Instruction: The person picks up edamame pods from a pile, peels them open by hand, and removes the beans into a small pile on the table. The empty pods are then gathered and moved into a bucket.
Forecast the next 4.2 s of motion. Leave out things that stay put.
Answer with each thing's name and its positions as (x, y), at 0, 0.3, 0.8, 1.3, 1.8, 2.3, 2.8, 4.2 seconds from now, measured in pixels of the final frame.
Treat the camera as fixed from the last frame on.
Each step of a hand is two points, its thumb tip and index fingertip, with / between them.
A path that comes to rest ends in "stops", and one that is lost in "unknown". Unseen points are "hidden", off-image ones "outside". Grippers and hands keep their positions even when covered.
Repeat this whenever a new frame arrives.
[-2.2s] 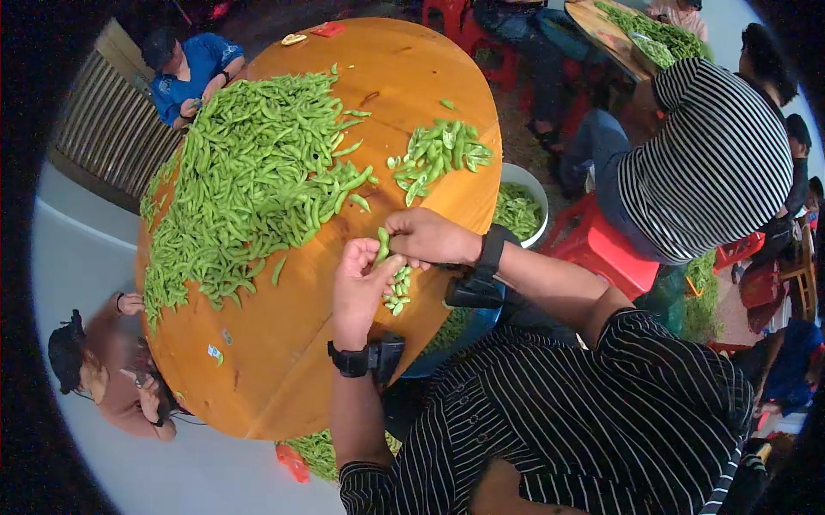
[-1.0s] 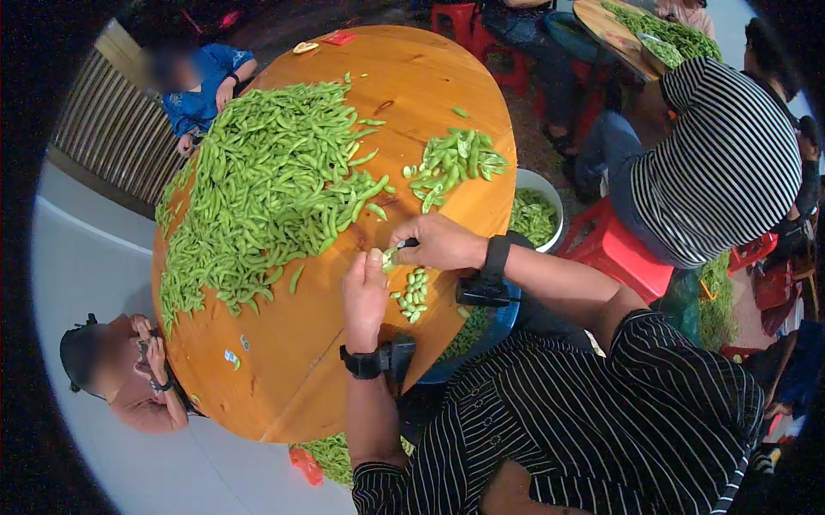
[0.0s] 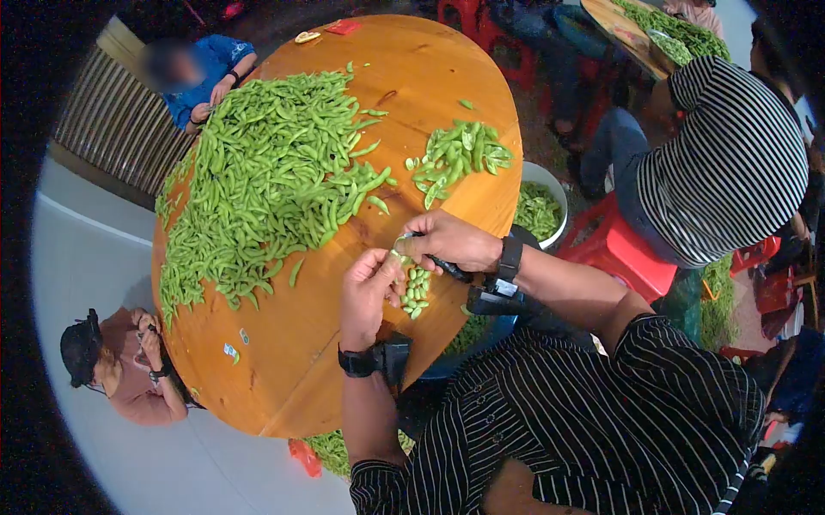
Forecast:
small black-handled knife: (436, 259) (413, 246) (426, 232) (441, 260) (439, 262) (435, 210) hidden hidden
green edamame pod: (401, 247) (396, 260) (404, 250) (404, 245) (402, 245) (416, 221) (433, 226) (432, 233)
left hand: (394, 256)/(398, 264) (389, 252)/(400, 264) (407, 266)/(399, 262) (406, 266)/(400, 269) (390, 255)/(403, 262) (384, 252)/(391, 251) (382, 246)/(388, 240) (396, 273)/(391, 266)
right hand: (397, 247)/(404, 256) (397, 256)/(405, 261) (404, 242)/(414, 250) (402, 254)/(412, 259) (402, 252)/(409, 256) (419, 224)/(422, 223) (425, 235)/(431, 212) (453, 195)/(451, 184)

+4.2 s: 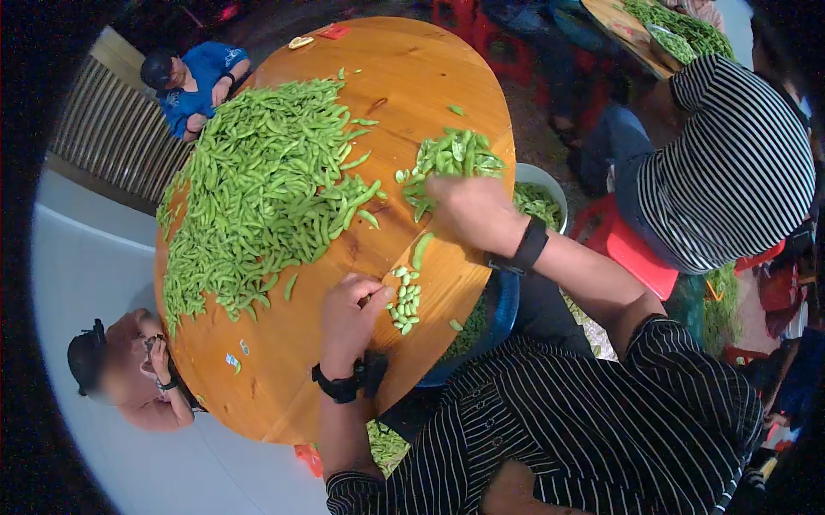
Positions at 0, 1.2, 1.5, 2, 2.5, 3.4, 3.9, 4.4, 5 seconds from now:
small black-handled knife: hidden hidden hidden hidden hidden hidden (419, 251) (429, 278) hidden
green edamame pod: hidden (356, 241) (365, 248) (394, 257) (394, 262) (395, 269) (399, 277) (398, 276) (436, 216)
left hand: (385, 291)/(380, 283) (356, 252)/(350, 251) (365, 257)/(367, 254) (391, 268)/(393, 263) (395, 279)/(392, 280) (393, 271)/(398, 275) (387, 267)/(399, 279) (394, 272)/(394, 262) (387, 293)/(385, 286)
right hand: (442, 210)/(439, 199) (421, 204)/(427, 205) (412, 228)/(409, 219) (407, 268)/(405, 271) (406, 266)/(407, 263) (413, 271)/(414, 269) (399, 263)/(403, 266) (396, 263)/(401, 272) (439, 205)/(437, 200)

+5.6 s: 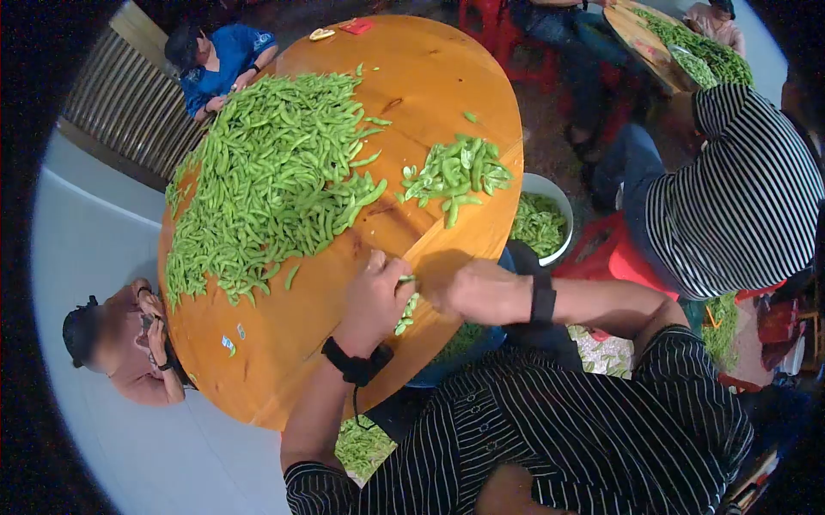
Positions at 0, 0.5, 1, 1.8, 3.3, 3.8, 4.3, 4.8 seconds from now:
small black-handled knife: hidden hidden hidden (446, 276) (429, 284) (420, 289) (406, 277) (393, 265)
green edamame pod: hidden (378, 190) (380, 219) (407, 254) (388, 266) (387, 270) (376, 265) (374, 269)
left hand: (413, 283)/(403, 271) (379, 212)/(371, 188) (378, 231)/(367, 229) (407, 274)/(406, 263) (377, 259)/(388, 268) (384, 259)/(384, 273) (373, 263)/(378, 268) (369, 271)/(378, 272)
right hand: (461, 307)/(455, 300) (456, 186)/(459, 178) (433, 280)/(436, 272) (421, 262)/(414, 263) (399, 266)/(404, 275) (388, 274)/(395, 284) (385, 278)/(392, 287) (384, 271)/(393, 277)

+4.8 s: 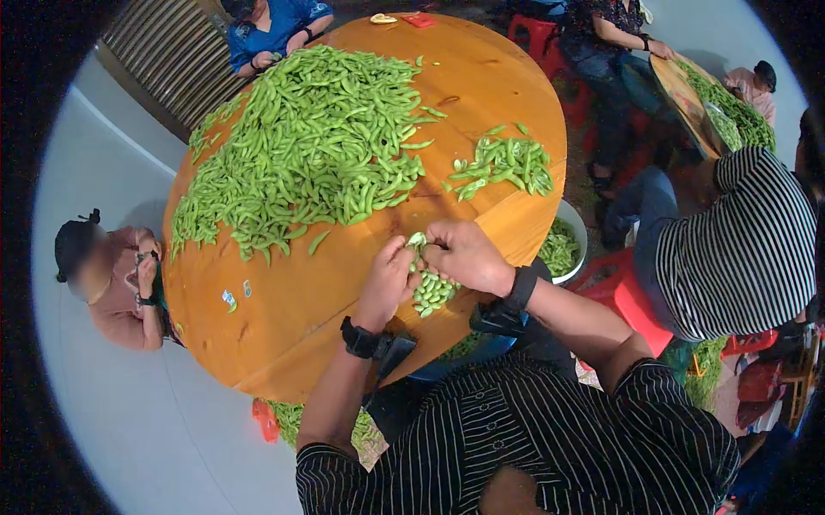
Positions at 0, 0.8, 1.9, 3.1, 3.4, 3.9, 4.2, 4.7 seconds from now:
small black-handled knife: (437, 246) hidden (457, 249) (450, 259) (457, 251) (462, 247) (463, 245) (467, 258)
green edamame pod: (416, 247) (494, 183) hidden hidden hidden hidden hidden hidden
green edamame pod: hidden hidden (416, 257) (436, 267) (436, 258) (431, 253) (436, 257) (436, 250)
left hand: (410, 248)/(418, 251) (432, 276)/(431, 268) (413, 258)/(414, 253) (430, 268)/(427, 264) (436, 262)/(433, 256) (427, 255)/(425, 251) (431, 259)/(429, 256) (431, 250)/(432, 251)
right hand: (428, 250)/(434, 258) (501, 188)/(502, 181) (451, 255)/(444, 251) (448, 266)/(443, 261) (451, 257)/(445, 259) (444, 252)/(442, 247) (446, 251)/(440, 251) (446, 247)/(443, 257)

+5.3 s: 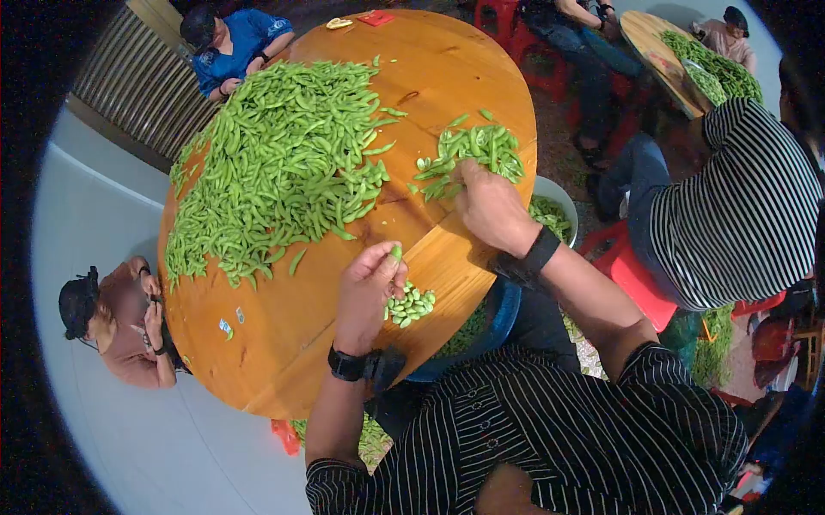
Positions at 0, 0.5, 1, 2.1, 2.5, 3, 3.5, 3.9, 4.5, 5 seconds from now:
small black-handled knife: (442, 262) (448, 261) (448, 270) (426, 242) (434, 238) (443, 233) (451, 229) (452, 245) (491, 212) (572, 165)
green edamame pod: (397, 254) (410, 255) (412, 258) (402, 245) (406, 250) (423, 185) hidden hidden hidden hidden
left hand: (392, 258)/(398, 245) (406, 263)/(407, 252) (410, 269)/(406, 261) (390, 238)/(403, 246) (398, 238)/(407, 248) (403, 268)/(405, 261) (347, 327)/(325, 315) (422, 304)/(382, 274) (472, 203)/(418, 157) (486, 162)/(443, 127)
right hand: (463, 193)/(459, 180) (419, 255)/(422, 260) (420, 256)/(421, 259) (406, 259)/(404, 247) (418, 250)/(422, 243) (441, 204)/(445, 196) (447, 234)/(447, 224) (445, 252)/(441, 244) (478, 209)/(469, 207) (567, 165)/(561, 157)

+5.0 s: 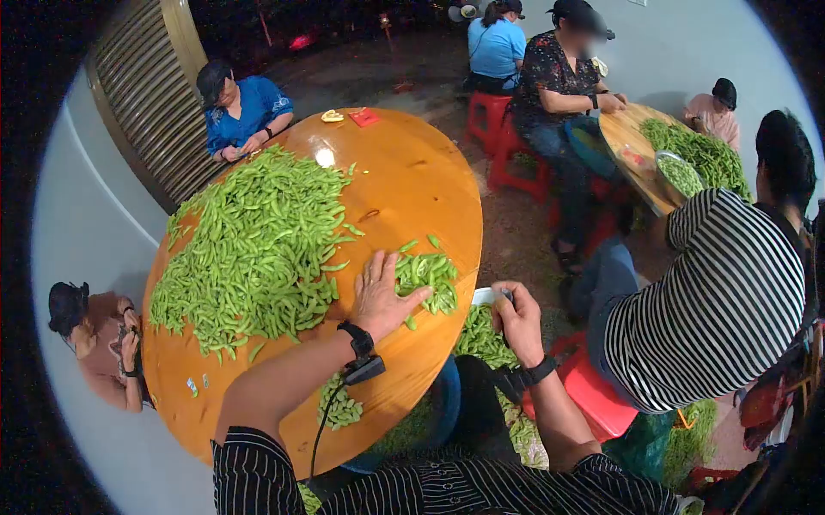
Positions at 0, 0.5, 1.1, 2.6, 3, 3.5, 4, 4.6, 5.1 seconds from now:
small black-handled knife: (505, 297) (536, 335) (546, 354) (415, 359) (416, 358) (409, 356) (340, 380) (344, 385) hidden
green edamame pod: hidden hidden hidden hidden hidden (281, 304) (314, 370) (324, 381) (328, 380)
pile of empty pods: (427, 279) (478, 281) (492, 329) hidden hidden hidden hidden hidden hidden
handful of green edamame pods: hidden hidden hidden (326, 264) (313, 289) (300, 329) stops
left hand: (423, 292)/(388, 254) (488, 299)/(462, 256) (485, 275)/(460, 239) (344, 280)/(343, 266) (331, 306)/(333, 300) (278, 301)/(275, 298) (316, 386)/(319, 376) (326, 393)/(323, 392) (329, 395)/(321, 392)
right hand: (499, 297)/(495, 289) (528, 335)/(524, 328) (541, 357)/(537, 351) (412, 364)/(403, 360) (411, 364)/(405, 359) (406, 364)/(402, 359) (335, 388)/(331, 383) (336, 393)/(335, 390) (335, 383)/(338, 380)

